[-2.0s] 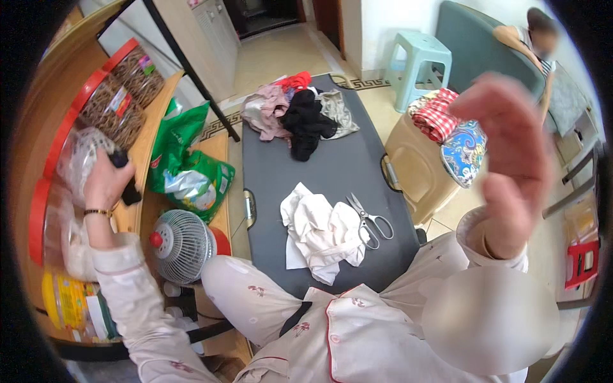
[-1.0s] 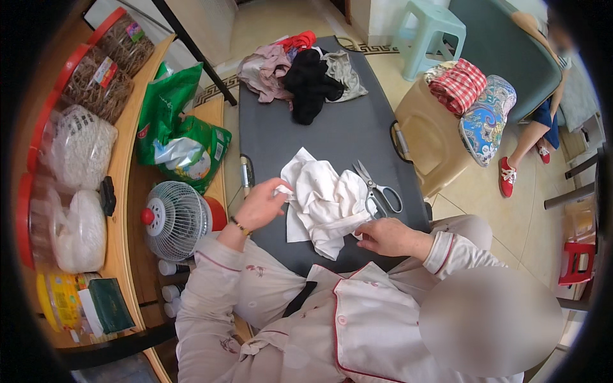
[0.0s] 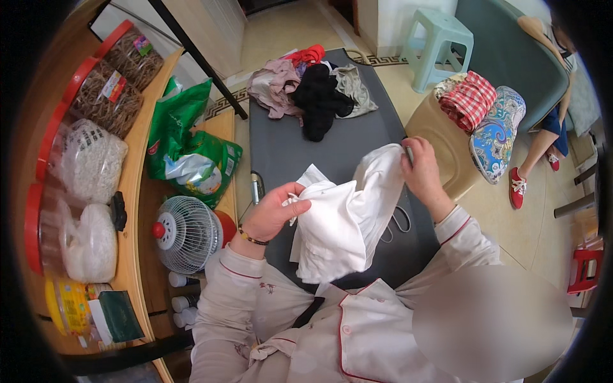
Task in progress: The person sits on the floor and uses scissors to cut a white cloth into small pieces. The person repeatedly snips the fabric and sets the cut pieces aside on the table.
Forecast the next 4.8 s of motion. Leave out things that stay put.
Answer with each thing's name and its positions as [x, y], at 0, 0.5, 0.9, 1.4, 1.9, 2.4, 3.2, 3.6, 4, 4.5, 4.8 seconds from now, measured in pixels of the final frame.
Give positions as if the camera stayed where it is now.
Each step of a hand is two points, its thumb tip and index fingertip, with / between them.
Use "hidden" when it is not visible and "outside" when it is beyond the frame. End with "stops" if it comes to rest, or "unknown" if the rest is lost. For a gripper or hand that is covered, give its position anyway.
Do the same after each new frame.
white cloth: [347, 215] [339, 191] [339, 192] [337, 202] [347, 195] [348, 184] stops
crumpled white tissue: [291, 200] [311, 207] [310, 210] [294, 202] [325, 205] [342, 212] [350, 255] [343, 204] [353, 226] [350, 229] [347, 231]
left hand: [307, 203]/[311, 197] [329, 212]/[331, 203] [330, 216]/[331, 206] [312, 205]/[312, 199] [320, 188]/[334, 190] [308, 183]/[342, 185] [317, 218]/[345, 191] [308, 188]/[344, 183] [344, 221]/[358, 206] [331, 201]/[359, 207] [345, 234]/[364, 227]
right hand: [404, 157]/[404, 144] [353, 206]/[350, 197] [350, 206]/[349, 200] [432, 188]/[436, 187] [357, 230]/[355, 209] [345, 231]/[343, 209] [342, 253]/[357, 267] [335, 241]/[344, 212] [353, 232]/[362, 226] [341, 233]/[335, 206] [347, 237]/[346, 218]

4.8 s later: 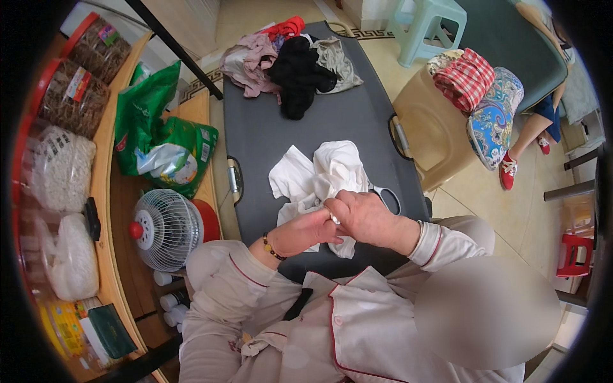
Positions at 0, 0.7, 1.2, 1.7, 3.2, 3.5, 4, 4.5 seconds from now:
crumpled white tissue: [334, 218] [330, 229] [321, 190] hidden [340, 181] [328, 200] [335, 240] [333, 217]
left hand: [333, 223]/[352, 213] [330, 213]/[343, 182] [273, 167]/[311, 156] [348, 226]/[351, 188] [280, 166]/[327, 168] [287, 171]/[330, 170] [301, 195]/[359, 200] [287, 183]/[346, 185]
right hand: [334, 224]/[332, 203] [323, 242]/[329, 229] [331, 223]/[324, 198] [336, 199]/[323, 207] [351, 192]/[344, 177] [331, 222]/[324, 198] [326, 235]/[324, 231] [329, 221]/[326, 217]

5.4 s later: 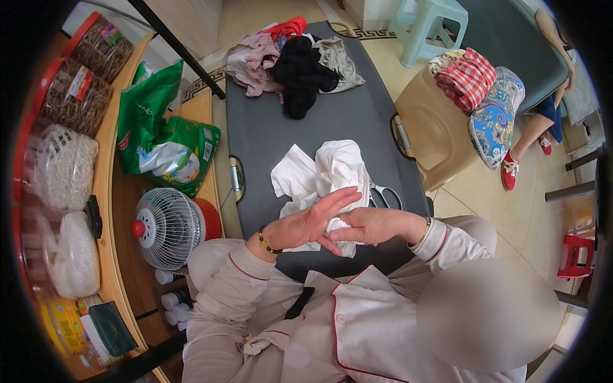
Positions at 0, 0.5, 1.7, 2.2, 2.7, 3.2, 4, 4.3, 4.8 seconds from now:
white cloth: [335, 177] [335, 177] [335, 177] [344, 199] [323, 199] [301, 193] [304, 186] stops
silver scissors: [379, 191] [379, 191] [379, 191] [379, 191] [375, 199] [380, 195] [425, 158] [442, 149] [500, 128]
crumpled white tissue: [336, 226] [339, 199] [333, 239] [401, 156] [392, 161] stops
left hand: [315, 205]/[354, 189] [303, 175]/[339, 175] [336, 255]/[348, 191] [324, 214]/[312, 188] [294, 184]/[296, 174] [255, 158]/[271, 147] [341, 192]/[344, 187] [350, 182]/[350, 181] [371, 176]/[367, 174]
right hand: [329, 237]/[350, 243] [346, 217]/[344, 193] [326, 248]/[330, 256] [406, 162]/[407, 153] [378, 201]/[385, 195] [371, 185]/[379, 192] [388, 166]/[389, 173] [397, 168]/[397, 170] [429, 153]/[425, 157]

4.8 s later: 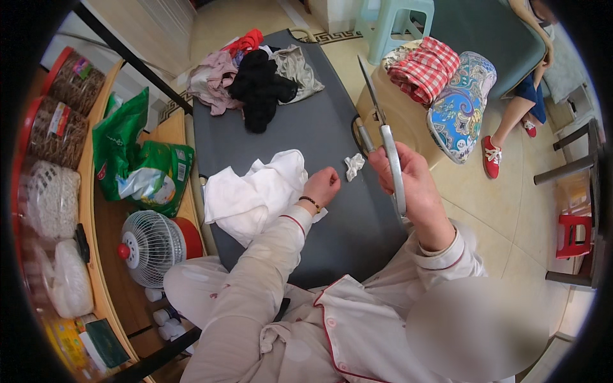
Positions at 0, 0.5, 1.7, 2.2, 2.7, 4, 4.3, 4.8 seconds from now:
silver scissors: [384, 129] [398, 134] [306, 198] [367, 156] [361, 116] [288, 185] [291, 203] [285, 205]
crumpled white tissue: [353, 166] [353, 166] [353, 166] [353, 166] hidden [249, 176] [247, 184] [236, 183]
left hand: [337, 182]/[333, 180] [361, 184]/[357, 184] [90, 283]/[89, 285] [242, 222]/[242, 216] [353, 166]/[349, 160] [252, 185]/[260, 164] [262, 192]/[266, 170] [258, 192]/[257, 171]
right hand: [373, 157]/[373, 161] [383, 161]/[380, 162] [326, 221]/[337, 192] [352, 165]/[365, 146] [349, 164]/[374, 133] [312, 216]/[320, 171] [306, 245]/[315, 200] [299, 254]/[311, 214]

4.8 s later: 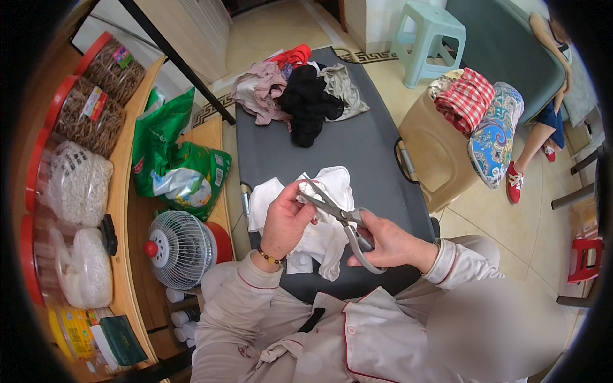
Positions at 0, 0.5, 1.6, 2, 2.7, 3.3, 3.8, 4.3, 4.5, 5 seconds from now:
silver scissors: [347, 218] [350, 213] [351, 224] [353, 222] [351, 224] [355, 216] [352, 220] [355, 214] [362, 203] [356, 203]
crumpled white tissue: [310, 193] [316, 198] [322, 216] [322, 216] [323, 214] [300, 197] [324, 213] [310, 204] [278, 181] [295, 188]
left hand: [316, 204]/[317, 184] [314, 203]/[314, 186] [326, 222]/[326, 209] [327, 223]/[328, 210] [327, 222]/[326, 210] [304, 204]/[309, 196] [330, 219]/[328, 208] [315, 208]/[309, 201] [288, 181]/[285, 174] [296, 181]/[302, 171]
right hand: [350, 265]/[362, 229] [366, 237]/[376, 204] [373, 240]/[373, 212] [375, 236]/[377, 212] [375, 235]/[376, 214] [379, 230]/[377, 204] [377, 232]/[373, 205] [378, 229]/[377, 201] [379, 223]/[384, 195] [397, 198]/[348, 234]

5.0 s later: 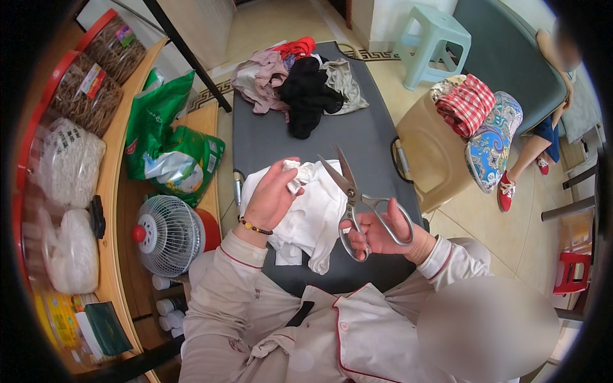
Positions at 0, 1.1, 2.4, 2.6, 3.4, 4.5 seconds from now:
silver scissors: [352, 196] [336, 218] [341, 211] stops
crumpled white tissue: [294, 176] [314, 193] [319, 186] [327, 197] [325, 195] [295, 171]
left hand: [292, 170]/[299, 161] [322, 199]/[328, 186] [323, 199]/[322, 184] [326, 207]/[328, 197] [320, 202]/[326, 195] [291, 179]/[294, 173]
right hand: [393, 194]/[342, 227] [361, 220]/[329, 247] [367, 207]/[339, 244] [365, 212]/[339, 247] [361, 213]/[341, 248] [375, 210]/[342, 248]

